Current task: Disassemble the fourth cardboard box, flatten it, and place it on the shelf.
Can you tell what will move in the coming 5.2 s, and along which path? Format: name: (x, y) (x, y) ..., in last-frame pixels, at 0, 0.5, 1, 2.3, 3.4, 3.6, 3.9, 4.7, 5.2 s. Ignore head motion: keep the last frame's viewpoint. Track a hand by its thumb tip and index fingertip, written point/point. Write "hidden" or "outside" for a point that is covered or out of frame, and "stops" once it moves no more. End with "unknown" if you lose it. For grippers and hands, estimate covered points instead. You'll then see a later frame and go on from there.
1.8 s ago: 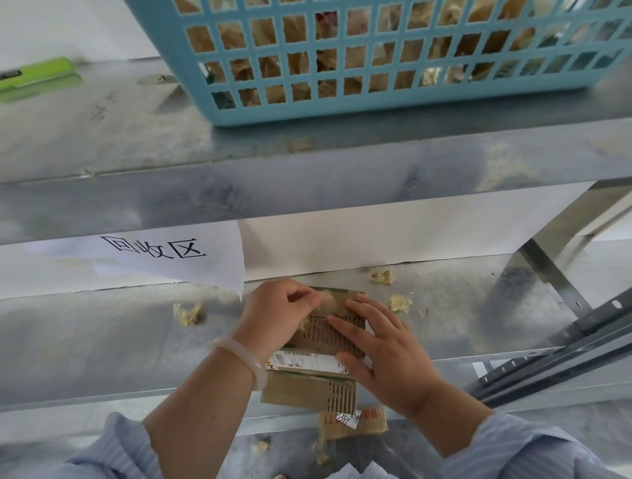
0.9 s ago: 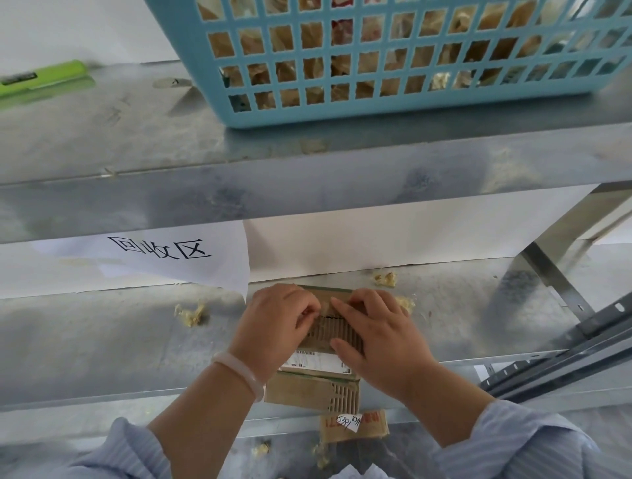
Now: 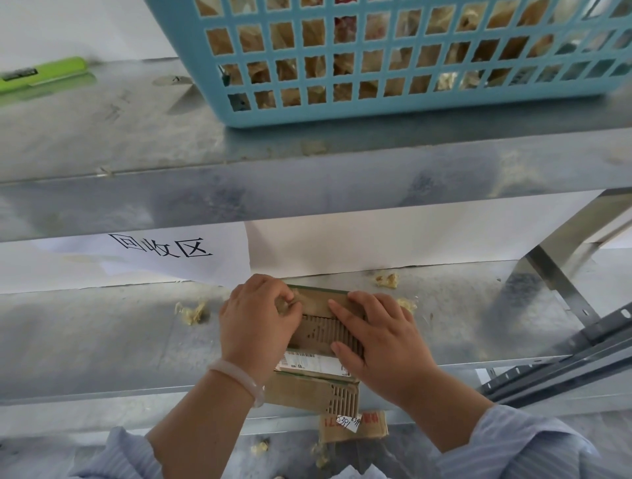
small brown cardboard box with green print: (316, 346) (316, 347) (314, 348) (312, 348) (307, 346) (306, 346) (303, 344) (297, 340) (296, 341)
strip of clear yellowish packing tape: (290, 301) (293, 314) (296, 314) (285, 300) (263, 309) (262, 309) (256, 309) (248, 309) (251, 305)
left hand: (297, 305)/(290, 305) (310, 312)/(305, 310) (285, 314)/(291, 312) (283, 319)/(288, 309) (258, 314)/(260, 304) (259, 314)/(269, 296) (263, 315)/(269, 299) (257, 316)/(258, 309) (262, 315)/(257, 309)
right hand: (335, 341)/(335, 305) (329, 342)/(330, 305) (324, 350)/(331, 302) (329, 348)/(323, 313) (328, 350)/(323, 313) (319, 349)/(318, 311) (310, 344)/(314, 311) stops

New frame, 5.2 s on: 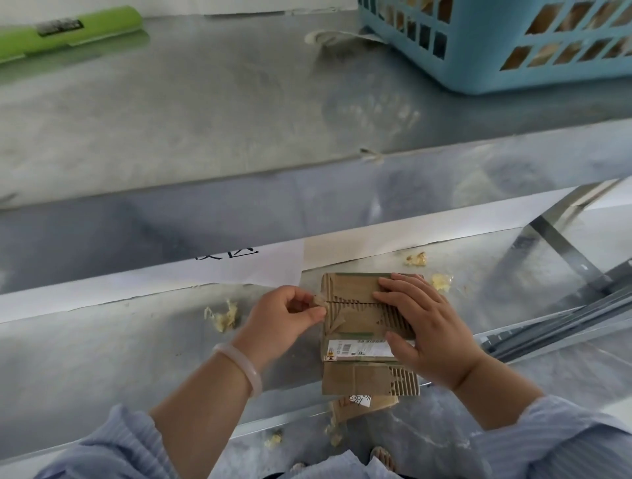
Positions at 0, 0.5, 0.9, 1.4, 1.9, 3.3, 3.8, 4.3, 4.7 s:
small brown cardboard box with green print: (365, 331) (365, 331) (366, 332) (364, 332) (363, 333) (378, 335) (385, 329) (390, 328) (392, 326)
strip of clear yellowish packing tape: (319, 300) (313, 305) (315, 306) (314, 308) (310, 312) hidden (283, 300) stops
left hand: (322, 310)/(317, 303) (311, 308)/(308, 307) (310, 302)/(314, 303) (313, 309)/(317, 306) (310, 310)/(309, 305) (316, 296)/(321, 296) (325, 312)/(326, 307) (340, 333)/(337, 324) (368, 340)/(361, 303)
right hand: (385, 329)/(375, 294) (383, 328)/(375, 294) (384, 327)/(375, 294) (383, 327)/(376, 295) (383, 326)/(375, 293) (435, 303)/(430, 286) (431, 299)/(433, 296) (437, 283)/(425, 291) (433, 311)/(408, 292)

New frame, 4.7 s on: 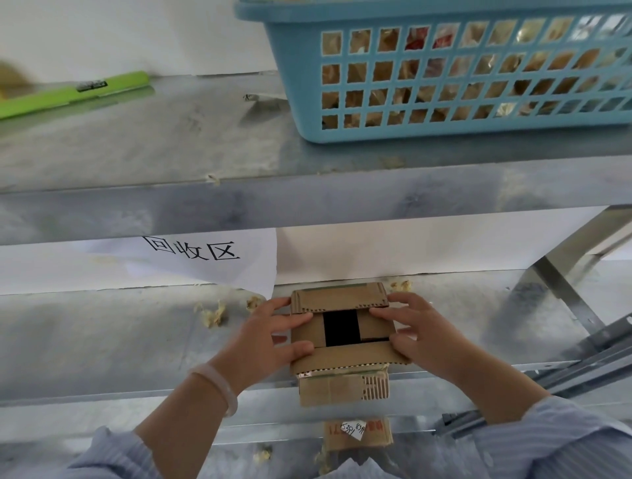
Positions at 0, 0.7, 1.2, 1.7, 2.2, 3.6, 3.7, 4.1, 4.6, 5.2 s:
small brown cardboard box with green print: (344, 341) (338, 329) (339, 326) (338, 319) (344, 328) (342, 313) (340, 311) (340, 308) (351, 333) (333, 372)
left hand: (314, 348)/(317, 314) (317, 330)/(299, 270) (312, 304)/(295, 263) (276, 315)/(286, 311) (291, 302)/(295, 288) (317, 312)/(309, 264) (295, 298)/(303, 258) (257, 288)/(274, 261) (306, 322)/(304, 289) (322, 369)/(317, 328)
right hand: (390, 334)/(366, 312) (371, 323)/(377, 275) (356, 315)/(371, 277) (409, 302)/(389, 298) (385, 309)/(385, 285) (369, 302)/(376, 273) (395, 287)/(389, 270) (368, 353)/(368, 310) (383, 327)/(380, 315) (360, 348)/(374, 306)

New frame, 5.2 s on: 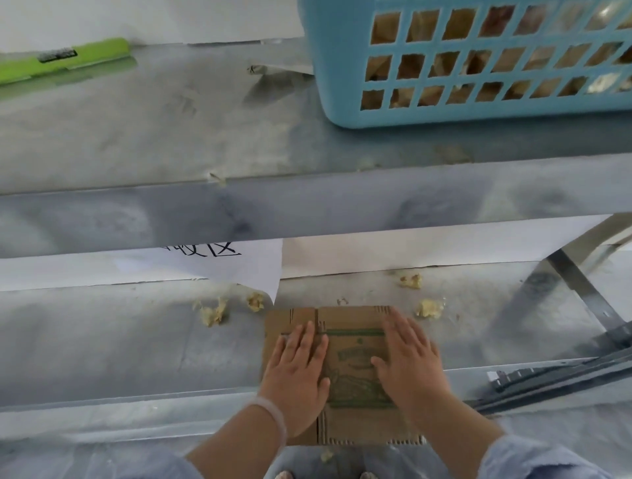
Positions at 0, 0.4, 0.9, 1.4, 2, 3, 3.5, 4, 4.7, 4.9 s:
small brown cardboard box with green print: (343, 373) (337, 366) (339, 360) (342, 356) (347, 356) (133, 421) outside outside outside outside
left hand: (331, 370)/(325, 326) (330, 362)/(318, 334) (329, 352)/(314, 331) (334, 344)/(309, 315) (322, 362)/(296, 321) (68, 462)/(46, 416) outside outside outside outside
right hand: (370, 347)/(385, 303) (348, 362)/(352, 331) (354, 357)/(360, 328) (355, 343)/(380, 300) (374, 354)/(395, 308) (208, 387)/(205, 355) outside outside outside outside

